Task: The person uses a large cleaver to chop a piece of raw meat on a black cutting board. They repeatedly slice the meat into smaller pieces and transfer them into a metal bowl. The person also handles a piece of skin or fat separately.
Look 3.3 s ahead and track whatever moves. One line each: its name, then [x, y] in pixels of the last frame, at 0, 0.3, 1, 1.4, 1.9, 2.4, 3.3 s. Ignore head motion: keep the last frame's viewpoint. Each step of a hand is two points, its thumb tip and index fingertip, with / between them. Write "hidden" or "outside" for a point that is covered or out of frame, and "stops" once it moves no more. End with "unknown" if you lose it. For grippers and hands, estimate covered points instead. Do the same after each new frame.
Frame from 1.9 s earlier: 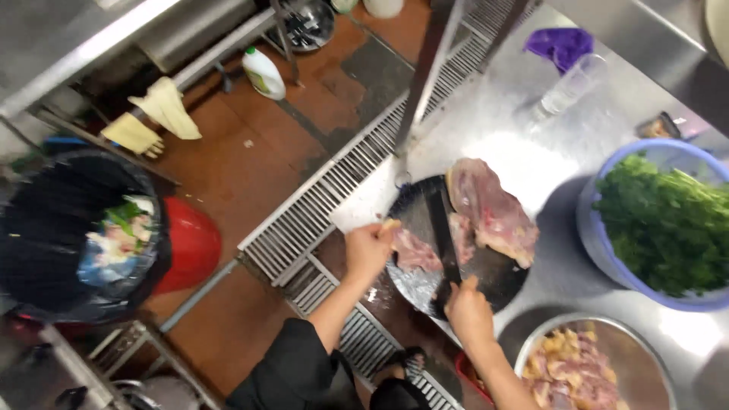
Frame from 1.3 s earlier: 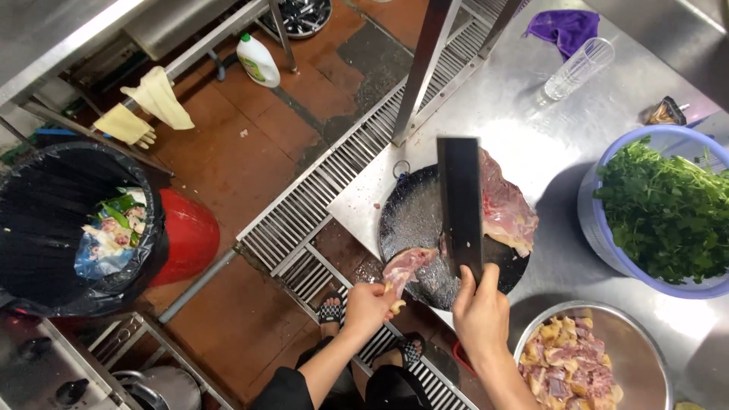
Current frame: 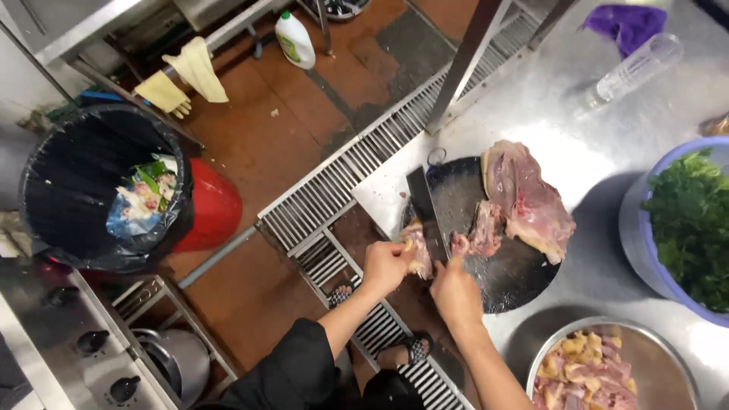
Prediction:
large dark cleaver: [428, 216] [489, 234] [483, 222] [514, 188] [453, 213] [496, 173] [482, 234]
small pink meat piece with yellow skin: [416, 248] [442, 247] [483, 226] [437, 239] [433, 248] [428, 240] [444, 237]
left hand: [411, 250]/[398, 268] [423, 245]/[427, 244] [489, 219]/[484, 213] [419, 251]/[416, 251] [427, 256]/[426, 258] [417, 245]/[409, 241] [436, 238]/[434, 227]
right hand: [441, 266]/[454, 260] [490, 282]/[499, 292] [478, 271]/[491, 273] [495, 248]/[506, 256] [457, 261]/[468, 266] [477, 252]/[493, 257] [485, 284]/[493, 294]

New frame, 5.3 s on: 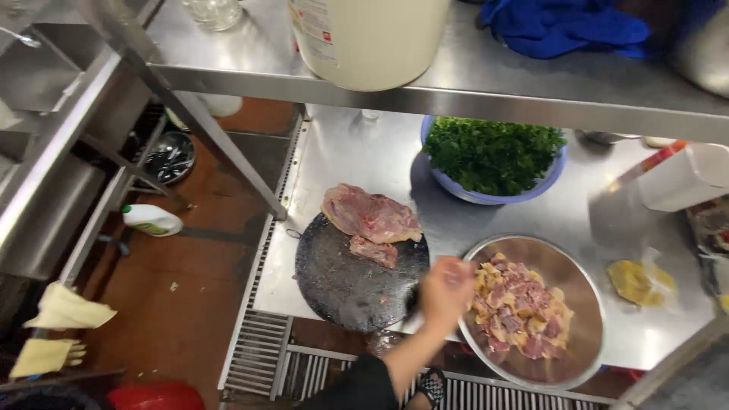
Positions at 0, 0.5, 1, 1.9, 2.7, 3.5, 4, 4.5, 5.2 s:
large dark cleaver: hidden hidden [486, 289] [342, 240] [339, 206] [367, 296] [365, 298] [362, 296] [328, 262]
short meat strip with browned skin: [374, 252] [357, 247] [347, 278] [330, 283] [327, 284] [332, 283] [328, 268] [324, 292] [315, 287]
left hand: [475, 280]/[464, 265] [379, 267]/[386, 255] [340, 296]/[339, 290] [341, 294]/[335, 287] [339, 300]/[333, 295] [340, 288]/[340, 282] [329, 282]/[330, 273] [330, 304]/[332, 301] [321, 296]/[317, 297]

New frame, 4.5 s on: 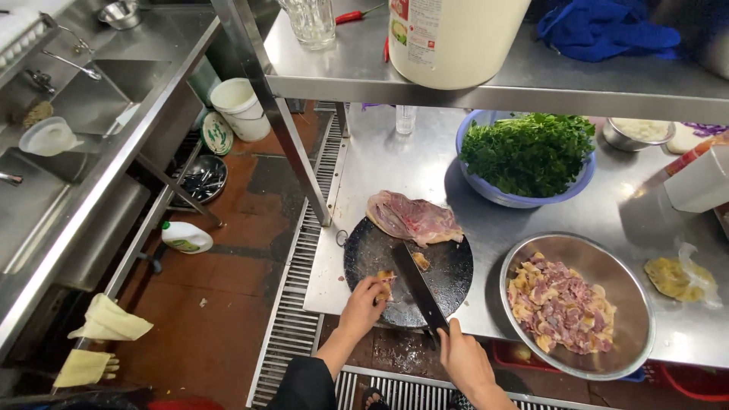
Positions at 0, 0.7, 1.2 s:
large dark cleaver: [418, 288] [382, 259] [395, 234]
left hand: [384, 300]/[387, 296] [377, 291]/[374, 291] [402, 285]/[396, 274]
right hand: [439, 332]/[451, 339] [415, 294]/[422, 290] [418, 275]/[427, 279]

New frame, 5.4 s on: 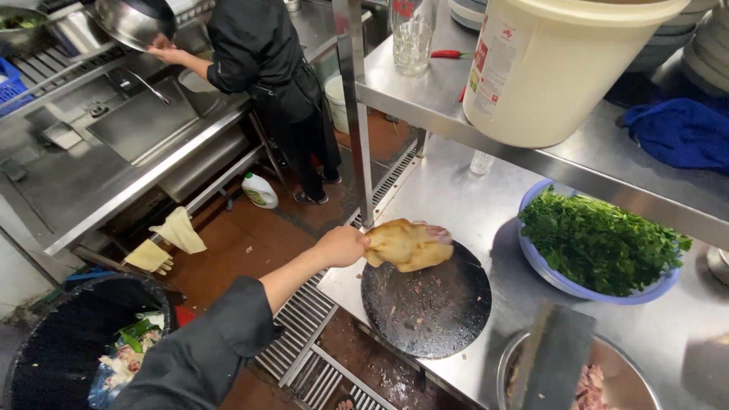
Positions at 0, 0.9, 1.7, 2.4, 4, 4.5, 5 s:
large dark cleaver: [555, 359] [453, 209] [422, 309] [387, 278] [499, 382] [579, 380] [531, 321]
large slab of raw meat with skin: [408, 245] [407, 300] [412, 298] [421, 292] [432, 287] [435, 273] [458, 297]
yellow-skinned poultry leg piece: hidden hidden hidden [391, 326] [407, 252] stops
left hand: [368, 241]/[365, 248] [379, 332]/[390, 329] [382, 343]/[388, 354] [391, 360]/[395, 362] [412, 275]/[406, 280] [439, 300]/[436, 258] [446, 292]/[445, 298]
right hand: [493, 392]/[507, 379] [440, 290]/[452, 294] [447, 349]/[454, 362] [408, 305]/[419, 307] outside outside unknown

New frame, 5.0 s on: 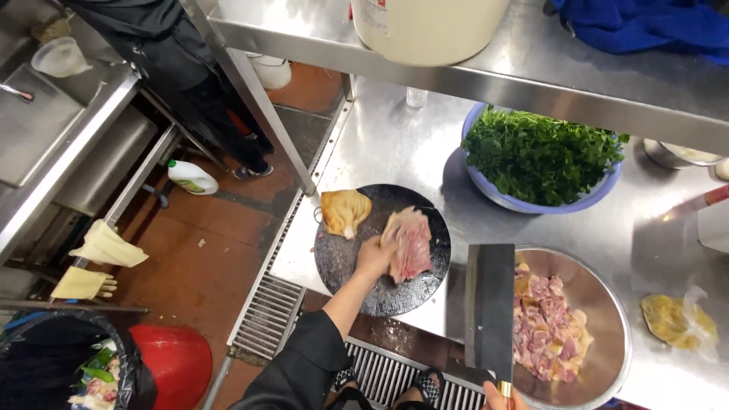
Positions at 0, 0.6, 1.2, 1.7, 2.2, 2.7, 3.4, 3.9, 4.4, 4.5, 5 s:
large dark cleaver: [480, 250] [424, 201] [417, 240] [361, 256] [353, 115] [337, 253] [375, 276] [422, 249] [388, 271] [389, 269] [412, 267]
large slab of raw meat with skin: [408, 243] [398, 254] [390, 259] [359, 282] [363, 286] [351, 278] [346, 277] [360, 261] [354, 268] [353, 267] [359, 256]
left hand: [395, 241]/[395, 247] [382, 263]/[374, 271] [383, 269]/[382, 275] [357, 300]/[365, 308] [350, 305]/[354, 319] [354, 300]/[357, 305] [331, 285]/[341, 298] [344, 269]/[353, 277] [357, 272]/[339, 279] [352, 275]/[344, 287] [349, 264]/[349, 271]

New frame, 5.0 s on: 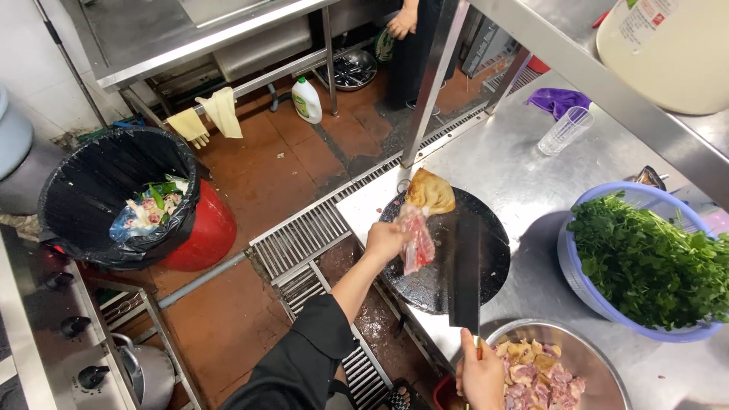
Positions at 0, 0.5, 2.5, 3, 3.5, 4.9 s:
large dark cleaver: [466, 271] [489, 278] hidden hidden [491, 310] [430, 197]
large slab of raw meat with skin: [416, 238] [470, 213] stops
thin meat strip with pale skin: [463, 253] [463, 253] [463, 248] [463, 246] [421, 266] [410, 266]
left hand: [413, 235]/[409, 240] [381, 269]/[392, 251] [468, 285]/[454, 261] [462, 271]/[465, 267] [403, 260]/[399, 265] [388, 276]/[385, 276]
right hand: [464, 330]/[461, 363] [480, 336]/[475, 371] unknown

